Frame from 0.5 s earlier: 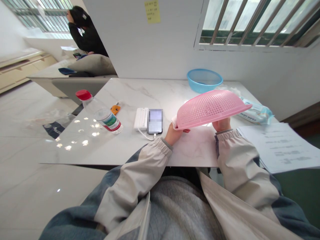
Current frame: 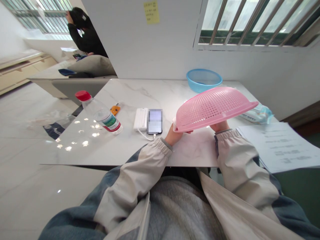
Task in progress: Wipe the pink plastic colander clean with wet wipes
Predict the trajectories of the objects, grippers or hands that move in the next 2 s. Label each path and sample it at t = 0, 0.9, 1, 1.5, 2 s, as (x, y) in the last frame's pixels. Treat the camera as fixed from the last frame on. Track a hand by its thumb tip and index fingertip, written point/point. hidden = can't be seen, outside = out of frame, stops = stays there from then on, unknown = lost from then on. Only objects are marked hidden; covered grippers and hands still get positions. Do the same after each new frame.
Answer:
left hand: (191, 125)/(191, 125) (187, 120)/(189, 121) stops
right hand: (216, 105)/(212, 104) (210, 108)/(210, 106) (211, 107)/(211, 106) unknown

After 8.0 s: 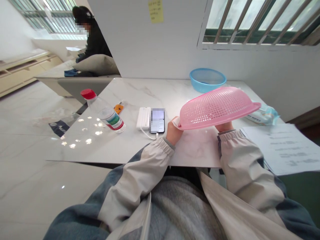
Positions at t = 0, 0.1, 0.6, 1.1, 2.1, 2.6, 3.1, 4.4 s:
pink plastic colander: (217, 107) (214, 101) (202, 96) (199, 95) (201, 91) (199, 90) (195, 92) (200, 88)
white wet wipe: (176, 122) (177, 121) (177, 120) (182, 120) (190, 121) (188, 119) (188, 118) (193, 117)
left hand: (186, 123)/(186, 123) (187, 123)/(186, 123) (186, 122)/(185, 124) (185, 116)/(185, 118) (188, 117)/(186, 111) (182, 117)/(183, 114) (183, 119)/(182, 113) (184, 115)/(185, 115)
right hand: (219, 104)/(211, 104) (216, 104)/(212, 104) (213, 105)/(210, 104) (214, 106)/(210, 101) (193, 118)/(191, 123) (195, 117)/(195, 117) (196, 114)/(194, 114) (197, 114)/(197, 120)

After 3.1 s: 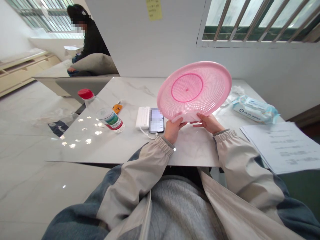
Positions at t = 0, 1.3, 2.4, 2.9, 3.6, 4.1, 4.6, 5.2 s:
pink plastic colander: (194, 91) (200, 87) (207, 95) (206, 96) (208, 92) (209, 92) stops
white wet wipe: (188, 117) (192, 116) (197, 115) stops
left hand: (183, 118)/(182, 113) (184, 114)/(185, 114) (180, 113)/(182, 114) (181, 114)/(182, 116) (186, 116)/(188, 118) (185, 115)/(187, 120) (185, 116)/(186, 121) (186, 115)/(188, 118)

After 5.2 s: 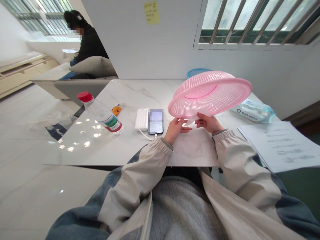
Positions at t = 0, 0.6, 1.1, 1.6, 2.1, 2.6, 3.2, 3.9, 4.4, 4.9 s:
left hand: (185, 116)/(187, 119) (184, 117)/(186, 120) (183, 116)/(184, 122) (183, 117)/(184, 123) (184, 117)/(185, 120) (184, 116)/(185, 121) (183, 115)/(184, 118) (176, 111)/(177, 117) (182, 114)/(182, 118) (188, 119)/(187, 124)

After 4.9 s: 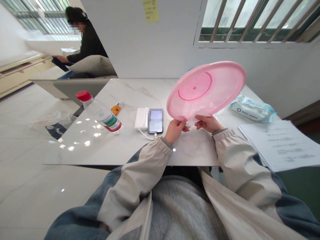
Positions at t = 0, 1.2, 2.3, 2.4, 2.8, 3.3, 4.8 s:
left hand: (188, 118)/(187, 123) (183, 114)/(179, 116) (172, 111)/(170, 108) (172, 111)/(169, 106) (176, 113)/(169, 102) (181, 117)/(175, 104) (176, 112)/(163, 102)
right hand: (194, 116)/(194, 118) (195, 114)/(195, 117) (197, 112)/(197, 115) (197, 112)/(198, 115) (197, 112)/(198, 116) stops

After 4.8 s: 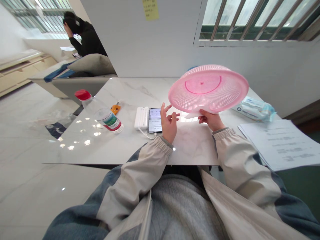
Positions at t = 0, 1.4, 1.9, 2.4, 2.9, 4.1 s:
pink plastic colander: (208, 89) (208, 94) (212, 89) (216, 87) (213, 91) (214, 88)
left hand: (175, 111)/(163, 101) (184, 116)/(171, 103) (191, 122)/(178, 106) (195, 126)/(187, 110) (187, 119)/(181, 108) (189, 117)/(183, 108)

